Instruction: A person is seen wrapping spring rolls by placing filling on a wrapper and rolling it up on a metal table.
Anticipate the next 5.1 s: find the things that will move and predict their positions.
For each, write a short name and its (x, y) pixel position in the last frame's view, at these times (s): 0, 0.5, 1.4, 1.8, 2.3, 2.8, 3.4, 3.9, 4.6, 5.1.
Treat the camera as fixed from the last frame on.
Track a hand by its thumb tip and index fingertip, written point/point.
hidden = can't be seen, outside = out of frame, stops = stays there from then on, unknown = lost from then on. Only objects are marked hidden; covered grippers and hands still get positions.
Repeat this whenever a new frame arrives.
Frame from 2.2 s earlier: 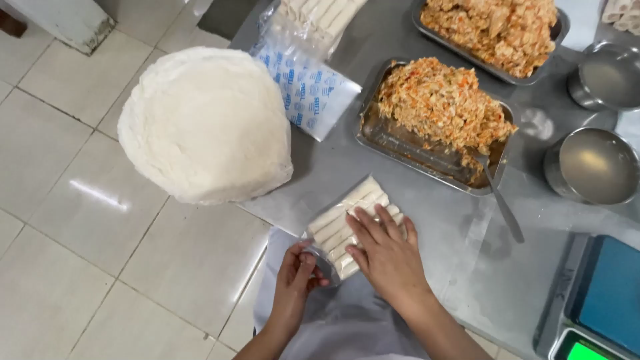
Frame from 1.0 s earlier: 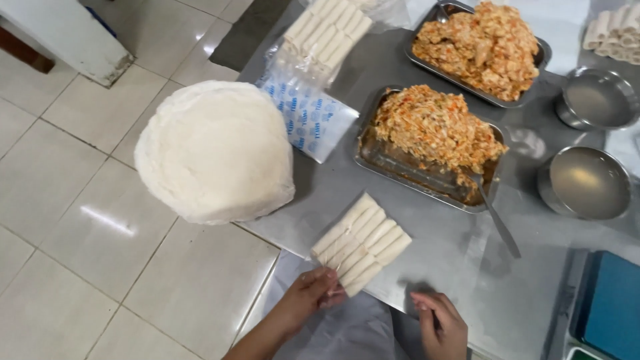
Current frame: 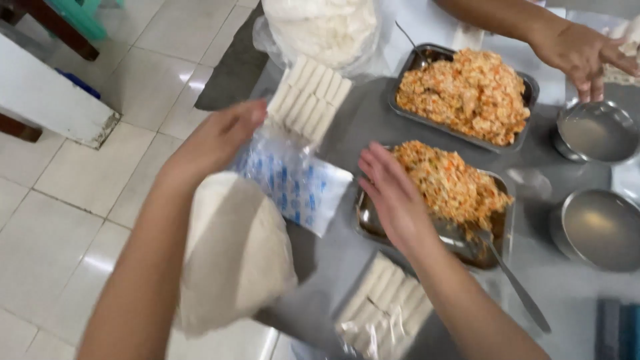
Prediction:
clear bag of spring rolls: (385, 308) (385, 308) (385, 308) (385, 300) (382, 338) (350, 109) (351, 125) stops
stack of bagged spring rolls: (307, 100) (285, 95) stops
metal tray of filling: (440, 205) (440, 205) (440, 205) (440, 205) (440, 205) (440, 205) (441, 205) (442, 228) (444, 239) (443, 236)
metal fork: (515, 283) (515, 283) (515, 283) (515, 283) (515, 283) (515, 283) (515, 254) (525, 261) (492, 236) (515, 274)
left hand: (267, 106)/(270, 108) (270, 34)/(284, 81) outside (350, 357)/outside outside (336, 129)/(338, 136) (409, 240)/(400, 236) (397, 265)/(399, 269) (399, 268)/(407, 283) (398, 265)/(396, 272)
right hand: (376, 163)/(373, 147) (293, 64)/(317, 75) (453, 359)/(447, 347) outside outside outside/(465, 353) (537, 295)/(533, 266) (573, 328)/(555, 282) (555, 259)/(489, 236) (576, 331)/(537, 281)

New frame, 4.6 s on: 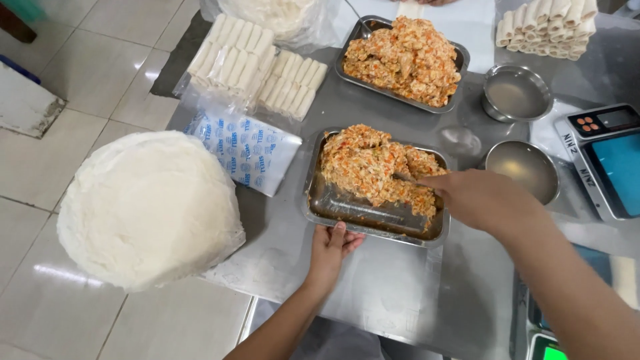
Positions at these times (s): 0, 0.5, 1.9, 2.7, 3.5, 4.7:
metal tray of filling: (378, 187) (379, 185) (395, 185) stops
metal fork: (420, 183) (439, 215) (429, 189) (433, 201) (400, 178) (412, 197)
left hand: (342, 220)/(350, 234) (342, 218)/(340, 226) (356, 221)/(355, 217) (355, 222)/(354, 216) (356, 221)/(356, 218) (351, 217)/(350, 215)
right hand: (462, 189)/(414, 180) (478, 249)/(452, 214) (448, 206)/(434, 188) (443, 196)/(433, 198) (415, 187)/(409, 192) (432, 207)/(415, 204)

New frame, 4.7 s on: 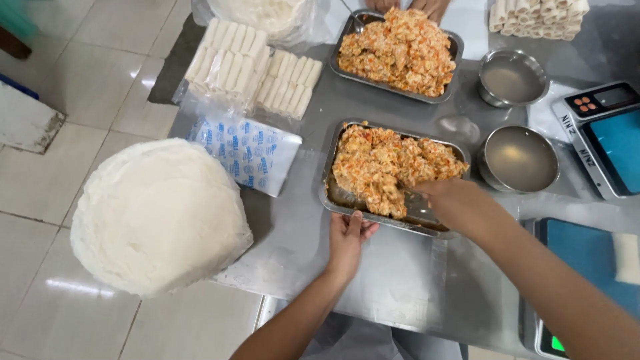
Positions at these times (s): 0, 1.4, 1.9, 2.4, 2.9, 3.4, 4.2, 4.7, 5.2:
metal fork: (415, 190) hidden (409, 201) (400, 176) (408, 183) (448, 194) (394, 156) (451, 190) (466, 203)
thin round spring roll wrapper: hidden hidden hidden hidden hidden hidden hidden (151, 218) (322, 271)
left hand: (356, 213)/(355, 211) (355, 212)/(353, 209) (356, 214)/(355, 213) (359, 215)/(351, 223) (360, 205)/(352, 213) (359, 201)/(353, 203) (361, 202)/(356, 208) (259, 259)/(245, 233) (280, 249)/(282, 255)
right hand: (436, 198)/(419, 196) (403, 207)/(399, 208) (439, 213)/(415, 214) (444, 200)/(407, 180) (458, 205)/(420, 186) (470, 221)/(458, 197) (436, 166)/(403, 153) (473, 201)/(457, 184) (426, 295)/(390, 290)

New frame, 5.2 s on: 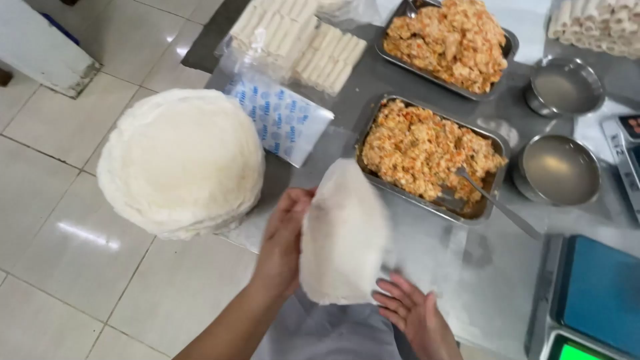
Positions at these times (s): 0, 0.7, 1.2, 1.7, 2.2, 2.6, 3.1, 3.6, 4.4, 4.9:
thin round spring roll wrapper: (343, 235) (413, 252) (404, 253) (399, 248) (398, 250) (401, 251) (402, 247) (406, 250) stops
left hand: (305, 206)/(306, 213) (429, 208)/(427, 206) (401, 284)/(411, 261) (408, 286)/(418, 279) (412, 284)/(421, 287) (420, 289)/(423, 290) (404, 291)/(415, 289) (419, 297)/(412, 303) stops
right hand: (436, 286)/(397, 277) (470, 288)/(471, 275) (432, 272)/(433, 275) (428, 302)/(448, 261) (429, 294)/(441, 264) (439, 295)/(450, 273) (420, 301)/(423, 289) (421, 308)/(437, 289) (425, 315)/(449, 285) (426, 316)/(447, 281)

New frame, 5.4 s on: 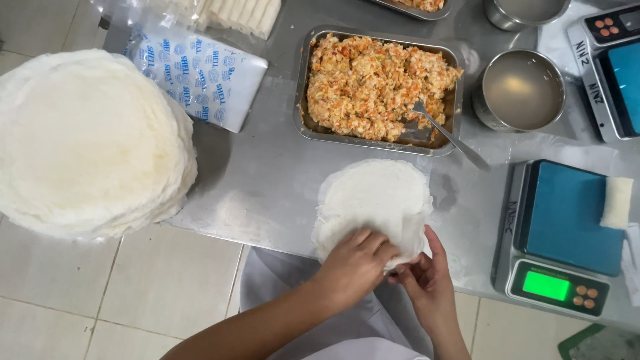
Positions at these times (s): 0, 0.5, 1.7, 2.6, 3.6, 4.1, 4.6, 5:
thin round spring roll wrapper: (373, 212) (356, 222) (343, 212) (342, 212) (345, 214) (341, 214) (353, 221) (354, 222)
left hand: (381, 271)/(387, 256) (342, 173)/(344, 157) (373, 249)/(365, 251) (357, 229)/(371, 223) (368, 229)/(367, 223) (356, 231)/(368, 215) (361, 222)/(363, 230) (364, 233)/(371, 216)
right hand: (401, 269)/(426, 228) (387, 245)/(390, 258) (395, 260)/(405, 250) (394, 242)/(388, 240) (396, 225)/(399, 226) (387, 218)/(390, 225) (395, 223)/(398, 217) (391, 218)/(396, 224)

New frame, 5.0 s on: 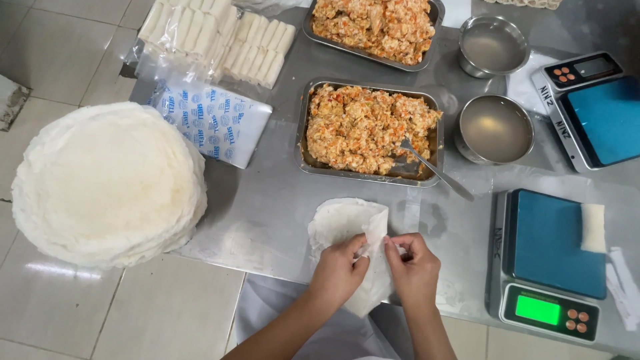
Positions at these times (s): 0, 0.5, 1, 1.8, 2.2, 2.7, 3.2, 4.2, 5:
thin round spring roll wrapper: (352, 248) (359, 247) (354, 245) (362, 251) (382, 254) (379, 256) (419, 273) (364, 256) (352, 241)
thin round spring roll wrapper: hidden hidden hidden hidden hidden hidden (330, 254) (119, 178) (119, 178)
left hand: (361, 258)/(368, 242) (369, 251)/(372, 257) (371, 246)/(372, 253) (384, 243)/(376, 250) (373, 238)/(381, 239) (346, 224)/(354, 233) (280, 220)/(295, 224) (348, 239)/(356, 230) (346, 232)/(351, 221)
right hand: (386, 243)/(391, 249) (397, 246)/(401, 256) (384, 243)/(383, 237) (397, 237)/(398, 236) (421, 234)/(410, 239) (424, 238)/(422, 246) (477, 258)/(479, 261) (371, 322)/(373, 266) (434, 195)/(434, 178)

